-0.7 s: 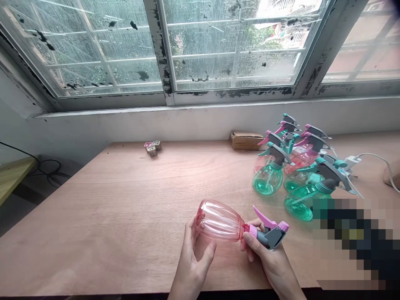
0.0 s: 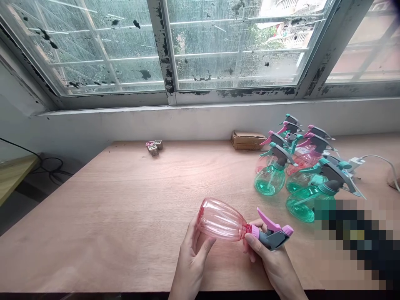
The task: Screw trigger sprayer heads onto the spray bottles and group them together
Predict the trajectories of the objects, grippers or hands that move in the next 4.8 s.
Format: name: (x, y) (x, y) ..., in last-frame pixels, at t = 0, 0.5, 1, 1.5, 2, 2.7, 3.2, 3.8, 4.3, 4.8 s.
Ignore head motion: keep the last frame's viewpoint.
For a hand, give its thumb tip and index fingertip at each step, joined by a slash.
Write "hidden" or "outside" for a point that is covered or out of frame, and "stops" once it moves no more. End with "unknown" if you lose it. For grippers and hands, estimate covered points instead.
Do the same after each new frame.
pink spray bottle with pink and grey trigger head: (233, 223) (225, 231) (231, 222) (224, 231) (231, 226) (227, 230) (221, 240) (222, 247) (227, 242) (220, 180)
left hand: (214, 233)/(207, 210) (208, 229)/(199, 210) (210, 231)/(202, 210) (200, 229)/(196, 213) (212, 236)/(199, 211) (208, 233)/(199, 212) (185, 227)/(193, 213) (205, 259)/(196, 231) (235, 268)/(221, 220) (227, 193)/(224, 177)
right hand: (245, 232)/(248, 232) (234, 245)/(238, 238) (242, 233)/(245, 231) (236, 247)/(238, 236) (247, 231)/(244, 250) (254, 222)/(254, 246) (247, 236)/(239, 244) (246, 222)/(248, 245) (258, 257)/(246, 232) (233, 247)/(234, 224)

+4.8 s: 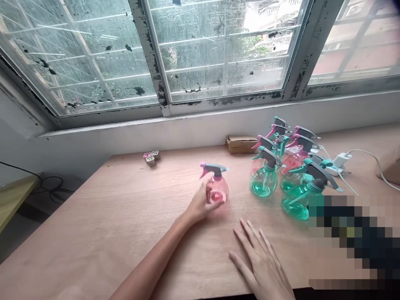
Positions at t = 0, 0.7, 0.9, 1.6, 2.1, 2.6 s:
pink spray bottle with pink and grey trigger head: (217, 187) (240, 162) stops
left hand: (224, 199)/(220, 183) (221, 175)/(218, 167) (209, 172)/(205, 166) (206, 168)/(203, 162) (205, 167)/(203, 160) (202, 178)/(200, 171)
right hand: (234, 252)/(233, 229) (219, 225)/(219, 206) (210, 196)/(210, 184) (205, 170)/(206, 164) (206, 169)/(206, 163) (208, 180)/(209, 172)

